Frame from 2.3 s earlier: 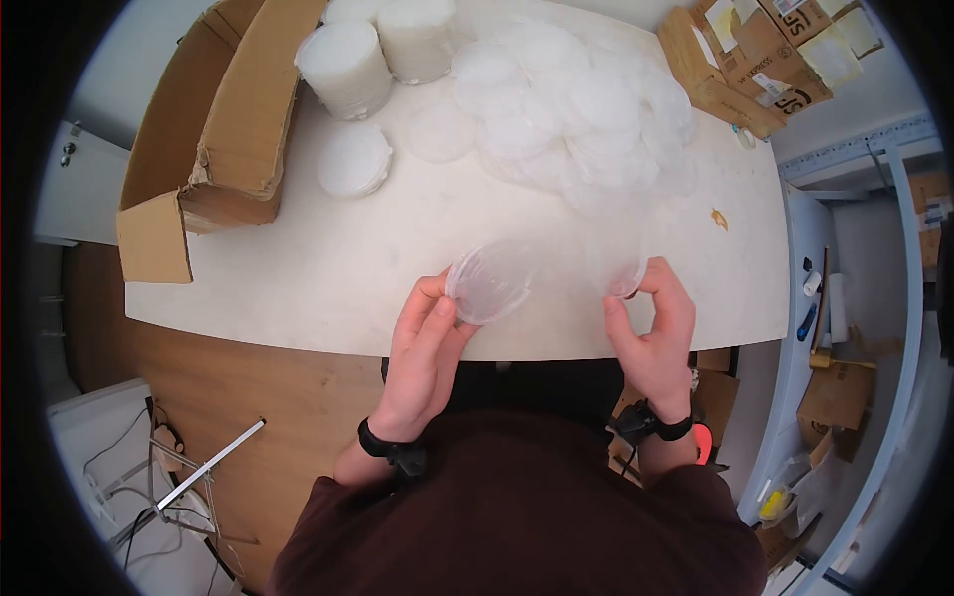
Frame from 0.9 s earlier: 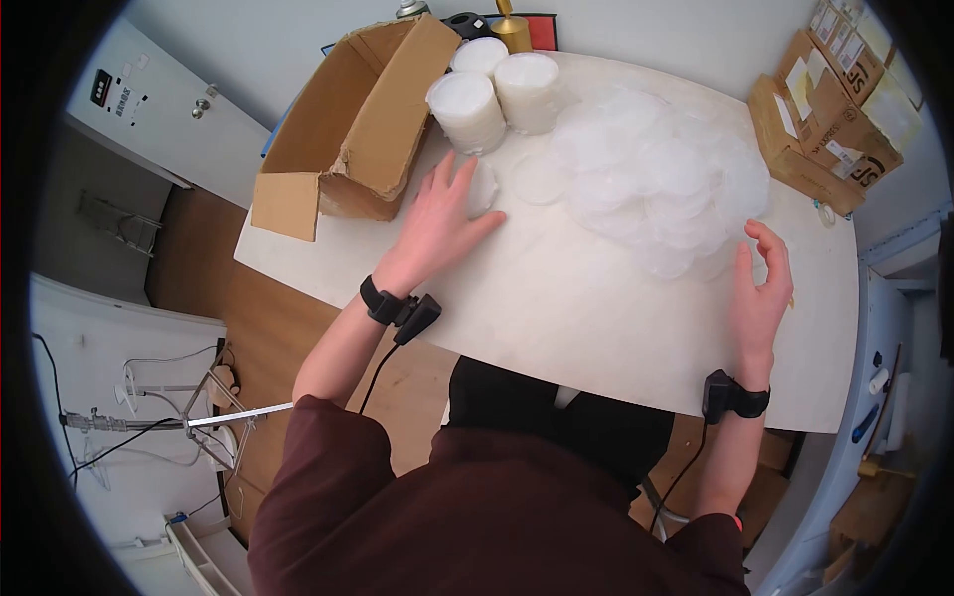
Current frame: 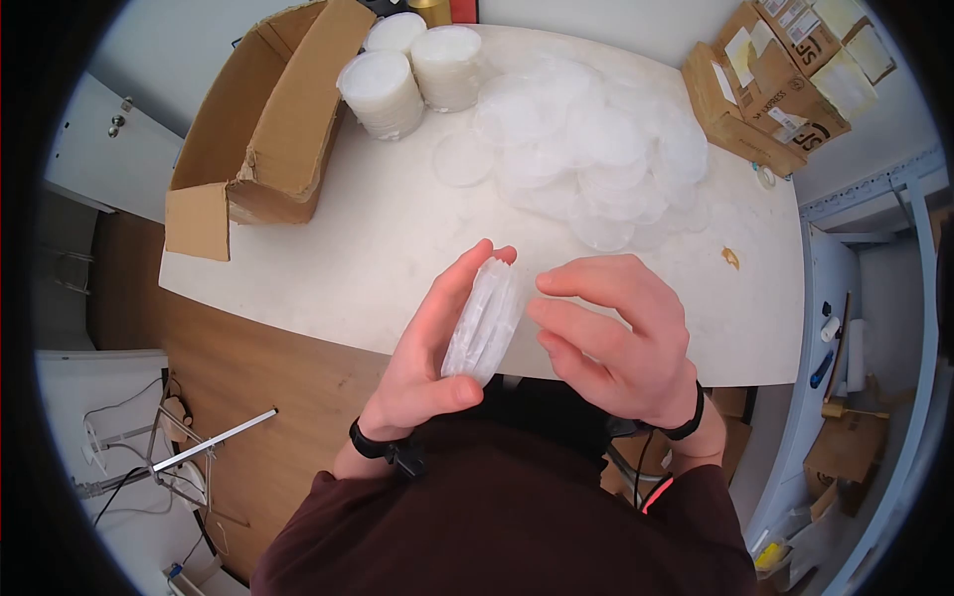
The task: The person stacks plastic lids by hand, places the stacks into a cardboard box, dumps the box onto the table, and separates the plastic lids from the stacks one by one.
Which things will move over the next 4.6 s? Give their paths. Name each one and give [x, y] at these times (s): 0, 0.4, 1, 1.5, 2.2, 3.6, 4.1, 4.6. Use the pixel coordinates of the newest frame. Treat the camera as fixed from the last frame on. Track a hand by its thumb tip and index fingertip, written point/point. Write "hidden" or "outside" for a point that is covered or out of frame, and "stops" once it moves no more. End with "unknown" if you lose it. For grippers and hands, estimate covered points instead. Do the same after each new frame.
short stack of clear plastic lids: [481, 322] [458, 347] [434, 315] [464, 305] [475, 335] [464, 302] [474, 298] [477, 305]
clear plastic lid: hidden [483, 360] [482, 355] [658, 113] hidden hidden hidden hidden
clear plastic lid: hidden hidden hidden hidden [510, 355] [589, 261] hidden hidden
left hand: [480, 392]/[479, 235] [452, 412]/[473, 264] [393, 331]/[464, 260] [415, 292]/[480, 265] [473, 392]/[499, 277] [413, 295]/[466, 258] [435, 300]/[474, 257] [471, 338]/[500, 263]
right hand: [549, 323]/[538, 301] [517, 351]/[498, 336] [537, 350]/[526, 336] [685, 112]/[695, 100] [545, 336]/[529, 309] [627, 262]/[636, 241] [696, 129]/[714, 111] [557, 322]/[541, 300]

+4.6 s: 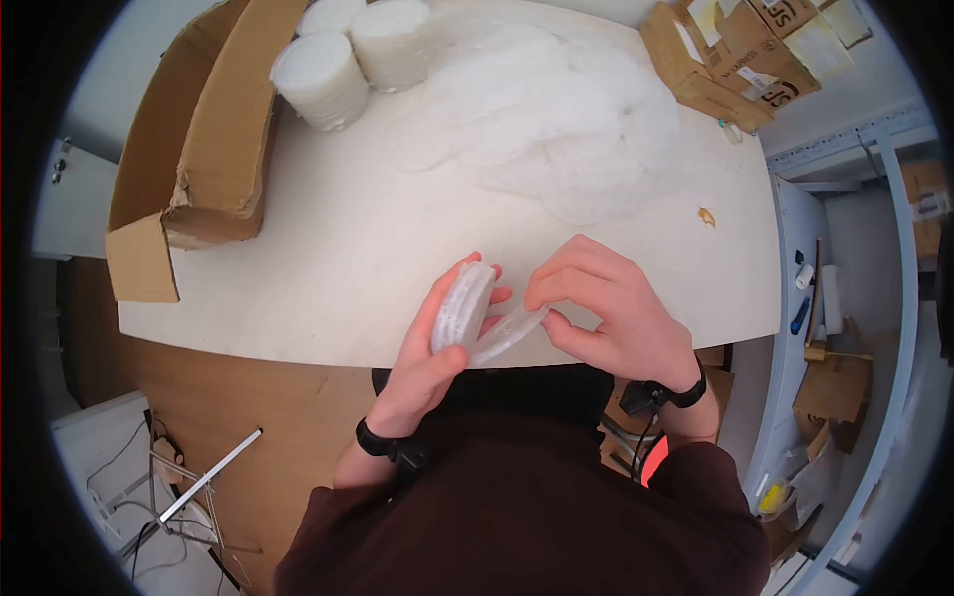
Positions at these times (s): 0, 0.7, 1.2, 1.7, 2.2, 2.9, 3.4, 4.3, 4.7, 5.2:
short stack of clear plastic lids: [462, 310] [482, 319] [467, 319] [454, 293] [469, 316] [464, 307] [462, 315] hidden hidden hidden
tall stack of clear plastic lids: [320, 79] [320, 79] [320, 79] [320, 79] [320, 79] [320, 79] [320, 79] [320, 79] [327, 80] [346, 102]
clear plastic lid: hidden hidden [505, 332] [624, 72] hidden hidden hidden hidden hidden hidden
left hand: [462, 350]/[474, 253] [472, 360]/[485, 262] [458, 367]/[486, 262] [399, 284]/[468, 253] [463, 344]/[485, 263] [438, 299]/[470, 263] [444, 306]/[462, 264] [570, 76]/[530, 36] [363, 64]/[315, 12] [365, 134]/[341, 40]
right hand: [550, 313]/[532, 293] [580, 260]/[564, 224] [547, 316]/[539, 302] [658, 81]/[663, 68] [501, 311]/[495, 278] [643, 200]/[637, 170] [706, 124]/[711, 122] [712, 158]/[700, 143] [706, 163]/[693, 146] [696, 167]/[684, 152]

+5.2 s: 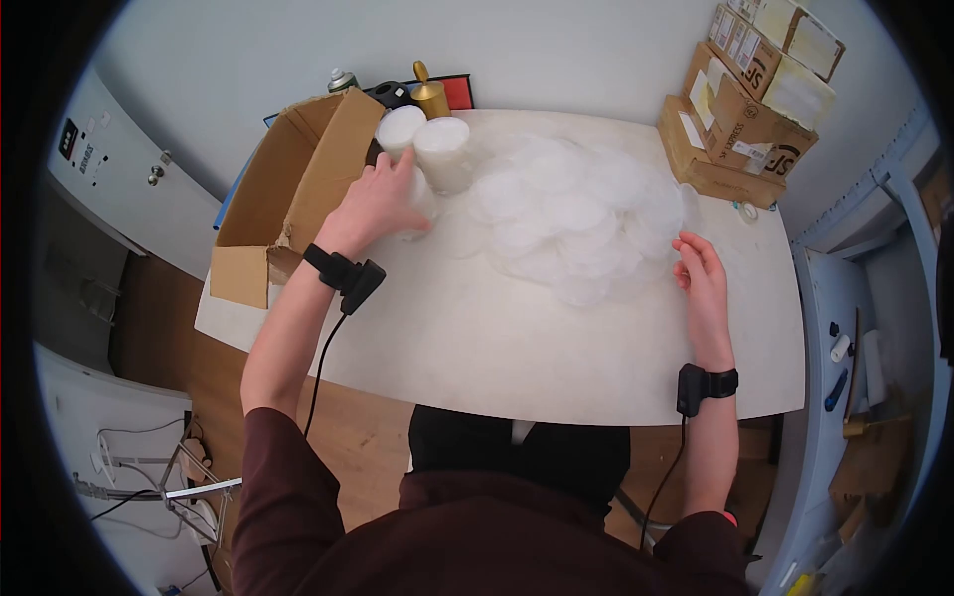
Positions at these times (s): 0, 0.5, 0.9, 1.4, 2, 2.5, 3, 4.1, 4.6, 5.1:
tall stack of clear plastic lids: [410, 198] [402, 201] [425, 308] [463, 393] [471, 390] [475, 393] [487, 412] [479, 371] [487, 364] [489, 379]
clear plastic lid: hidden hidden hidden hidden hidden [499, 400] [501, 417] [571, 334] hidden hidden
left hand: [420, 224]/[405, 152] [406, 227]/[393, 146] [433, 347]/[401, 236] [464, 441]/[426, 306] [450, 421]/[446, 311] [461, 421]/[464, 321] [468, 440]/[486, 342] [454, 372]/[483, 317] [452, 354]/[486, 315] [490, 394]/[479, 317]
right hand: [686, 247]/[679, 236] [684, 247]/[675, 236] [624, 299]/[634, 261] [480, 434]/[478, 350] [473, 428]/[485, 347] [519, 390]/[504, 364] [530, 407]/[518, 392] [604, 320]/[618, 309] [659, 207]/[683, 177] [506, 423]/[511, 344]

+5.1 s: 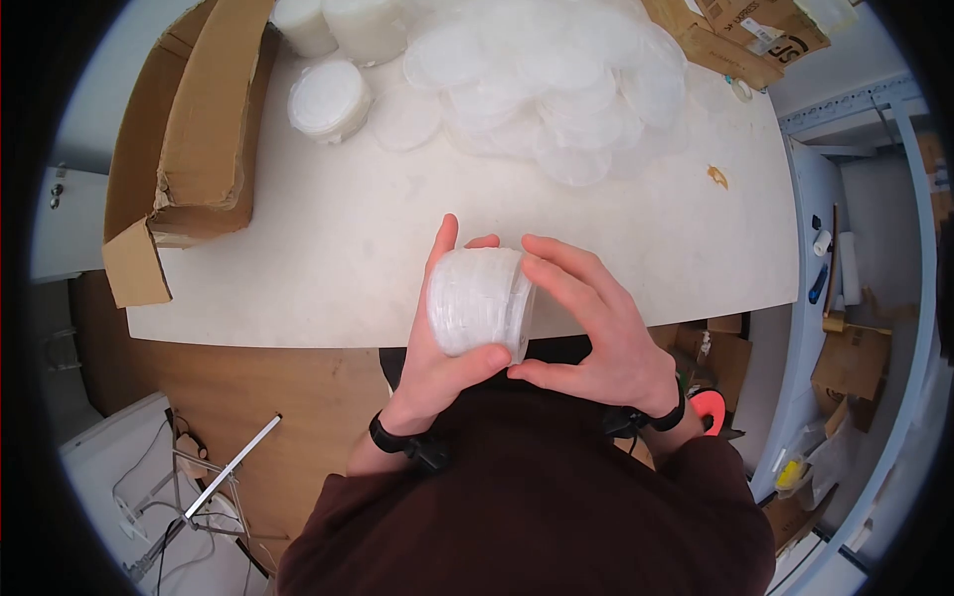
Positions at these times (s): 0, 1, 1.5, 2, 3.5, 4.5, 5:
tall stack of clear plastic lids: [479, 304] [479, 308] [475, 297] [475, 276] [491, 293] [476, 294] [475, 282]
clear plastic lid: hidden [537, 319] [540, 288] [647, 38] hidden hidden hidden
clear plastic lid: hidden hidden hidden hidden hidden [544, 325] [652, 110]
left hand: [506, 348]/[449, 221] [473, 329]/[475, 239] [409, 285]/[489, 237] [413, 279]/[473, 213] [485, 320]/[480, 217] [490, 337]/[467, 215] [429, 294]/[473, 219]
right hand: [520, 365]/[519, 263] [565, 303]/[569, 281] [579, 278]/[591, 263] [688, 35]/[696, 29] [597, 199]/[601, 121] [527, 343]/[546, 275] [683, 118]/[672, 97]

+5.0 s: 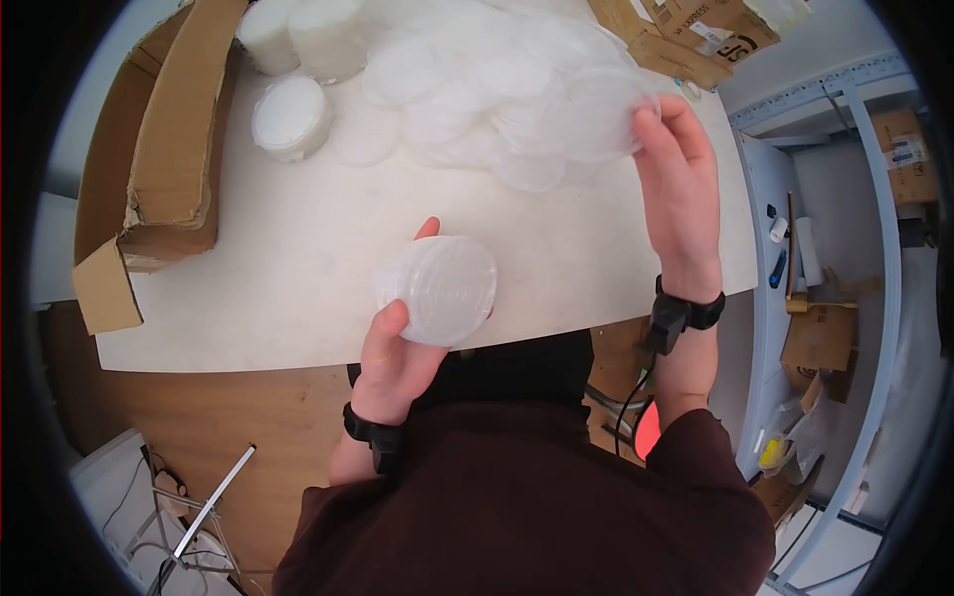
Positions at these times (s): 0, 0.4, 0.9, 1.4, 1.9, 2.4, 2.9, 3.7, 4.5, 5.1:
tall stack of clear plastic lids: [441, 289] [441, 295] [442, 295] [441, 297] [466, 313] [465, 320] [459, 317] [443, 305] [443, 303] [442, 296]
clear plastic lid: [504, 305] [517, 304] [534, 303] [585, 29] hidden hidden hidden hidden hidden hidden
clear plastic lid: hidden hidden hidden hidden hidden [509, 327] [498, 327] [560, 186] hidden hidden
clear plastic lid: hidden hidden hidden hidden hidden hidden hidden hidden [471, 312] [560, 259]
left hand: [400, 301]/[435, 230] [412, 308]/[435, 229] [434, 321]/[437, 224] [424, 315]/[438, 225] [497, 375]/[451, 233] [494, 391]/[460, 237] [475, 371]/[457, 236] [415, 326]/[449, 231] [439, 334]/[456, 230] [430, 321]/[448, 226]
right hand: [634, 119]/[623, 101] [609, 56]/[633, 27] [561, 291]/[547, 267] [600, 35]/[618, 11] [529, 292]/[510, 268] [532, 305]/[530, 287] [525, 299]/[520, 284] [588, 158]/[586, 127] [498, 281]/[478, 250] [589, 221]/[581, 180]

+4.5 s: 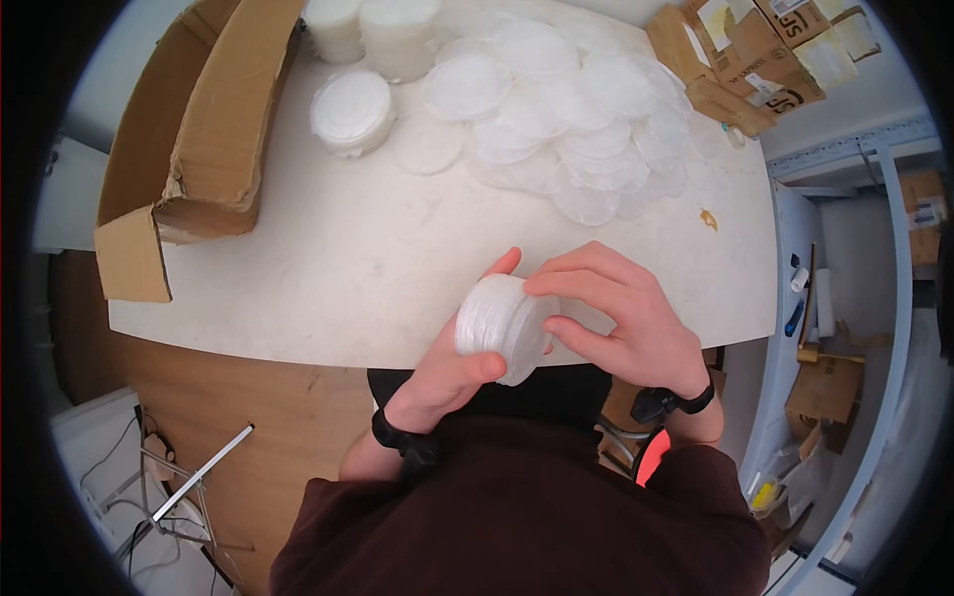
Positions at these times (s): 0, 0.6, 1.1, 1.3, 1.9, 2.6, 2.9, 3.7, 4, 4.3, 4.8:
tall stack of clear plastic lids: [498, 325] [497, 318] [503, 320] [520, 328] [517, 329] [513, 329] [516, 328] [525, 340] [521, 331] [526, 335] [537, 344]
clear plastic lid: [528, 338] [617, 298] hidden hidden hidden hidden hidden hidden hidden hidden hidden
clear plastic lid: hidden hidden hidden hidden [559, 348] [696, 82] hidden hidden hidden hidden hidden
clear plastic lid: hidden hidden hidden hidden hidden hidden hidden [563, 354] [600, 332] [678, 173] hidden
left hand: [500, 357]/[511, 252] [493, 344]/[504, 247] [498, 345]/[504, 247] [539, 380]/[518, 258] unknown
right hand: [556, 311]/[543, 280] [648, 266]/[646, 227] [708, 116]/[716, 97] [597, 303]/[587, 276] [584, 331]/[587, 315] [727, 91]/[723, 82] [727, 138]/[727, 129] [584, 341]/[589, 323] [643, 308]/[645, 295] [703, 182]/[705, 169] [612, 335]/[608, 304]

